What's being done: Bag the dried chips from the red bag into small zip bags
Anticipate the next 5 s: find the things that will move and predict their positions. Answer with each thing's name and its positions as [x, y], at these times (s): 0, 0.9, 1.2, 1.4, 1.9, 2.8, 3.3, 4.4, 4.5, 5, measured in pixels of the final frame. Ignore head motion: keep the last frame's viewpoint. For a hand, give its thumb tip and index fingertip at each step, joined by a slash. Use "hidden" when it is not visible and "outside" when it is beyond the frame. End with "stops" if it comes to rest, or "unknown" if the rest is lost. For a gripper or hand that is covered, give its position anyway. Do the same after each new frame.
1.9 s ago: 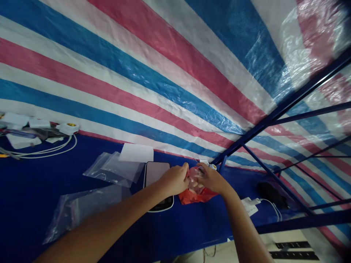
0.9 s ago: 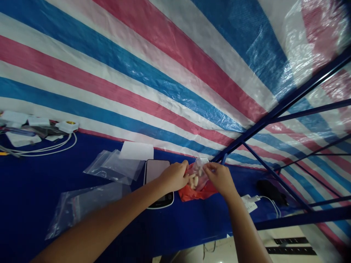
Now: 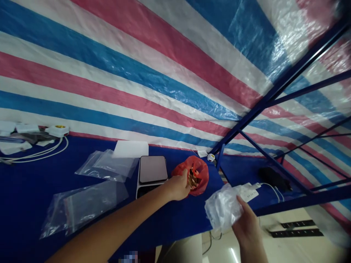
red plastic bag of dried chips: [193, 175] [199, 162] stops
small clear zip bag: [224, 205] [203, 208] [206, 205] [212, 194] [207, 190] [207, 190] [207, 189] [217, 213] [217, 217] [215, 220]
small clear zip bag: [220, 213] [192, 215] [198, 213] [203, 211] [196, 208] [191, 210] [191, 211] [193, 189] [196, 191] [196, 191]
left hand: [190, 185]/[187, 168] [189, 204]/[186, 188] [191, 202]/[190, 188] [199, 220]/[203, 210] [184, 224]/[192, 219] [179, 223]/[187, 214] [179, 224]/[186, 214] [193, 208]/[198, 197] [203, 222]/[206, 206] [207, 243]/[204, 215]
right hand: [236, 195]/[232, 192] [210, 197]/[208, 199] [212, 196]/[210, 198] [220, 191]/[218, 194] [195, 220]/[192, 205] [191, 221]/[196, 200] [196, 190]/[204, 190] [202, 206]/[200, 208] [209, 206]/[203, 199] [211, 199]/[212, 187]

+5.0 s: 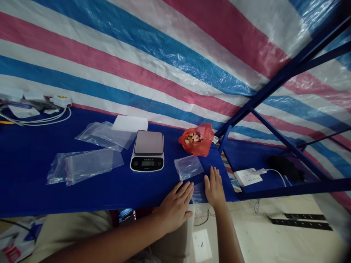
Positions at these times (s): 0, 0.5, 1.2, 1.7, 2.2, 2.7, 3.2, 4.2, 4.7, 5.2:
small clear zip bag: [200, 192] [206, 190] [205, 191] [190, 166] [192, 165] [191, 170] [183, 178] [99, 128] hidden hidden
small clear zip bag: [189, 167] [189, 167] [189, 167] [189, 167] [191, 165] [190, 175] [182, 177] [101, 129] hidden hidden
larger clear zip bags with red seal: [86, 166] [86, 166] [86, 166] [86, 166] [86, 166] [86, 166] [86, 166] [86, 166] [89, 165] [75, 167]
left hand: [194, 213]/[195, 190] [193, 212]/[195, 188] [199, 204]/[195, 205] [177, 170]/[181, 171] [181, 165]/[179, 153] [176, 173]/[172, 156] [179, 178]/[177, 176] [105, 123]/[94, 125] [81, 161]/[50, 151] [59, 166]/[49, 155]
right hand: [205, 177]/[209, 167] [214, 181]/[218, 188] [214, 177]/[216, 183] [211, 170]/[211, 173] [197, 164]/[202, 162] [196, 173]/[195, 172] [189, 177]/[190, 175] [161, 137]/[161, 142] [172, 135]/[170, 140] [173, 135]/[172, 140]

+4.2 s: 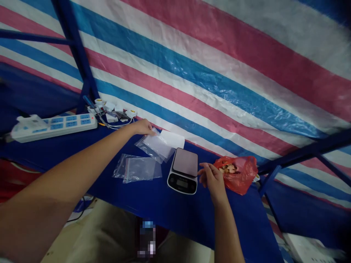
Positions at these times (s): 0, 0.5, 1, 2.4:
larger clear zip bags with red seal: [138, 169] [141, 168] [135, 168] [159, 153]
left hand: [158, 136]/[150, 135] [138, 164]/[121, 149] [127, 164]/[122, 153] [155, 146]/[151, 151]

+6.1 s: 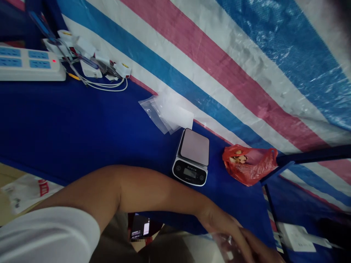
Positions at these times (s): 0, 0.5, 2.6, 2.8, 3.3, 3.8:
clear zip bag: [214, 248] [215, 248] [221, 234] [222, 236] stops
handful of dried chips: hidden hidden [267, 207] [261, 225] [260, 225] [259, 220]
left hand: outside outside [246, 248]/[256, 233] [244, 253]/[255, 241] [243, 258]/[253, 247] [244, 254]/[254, 243]

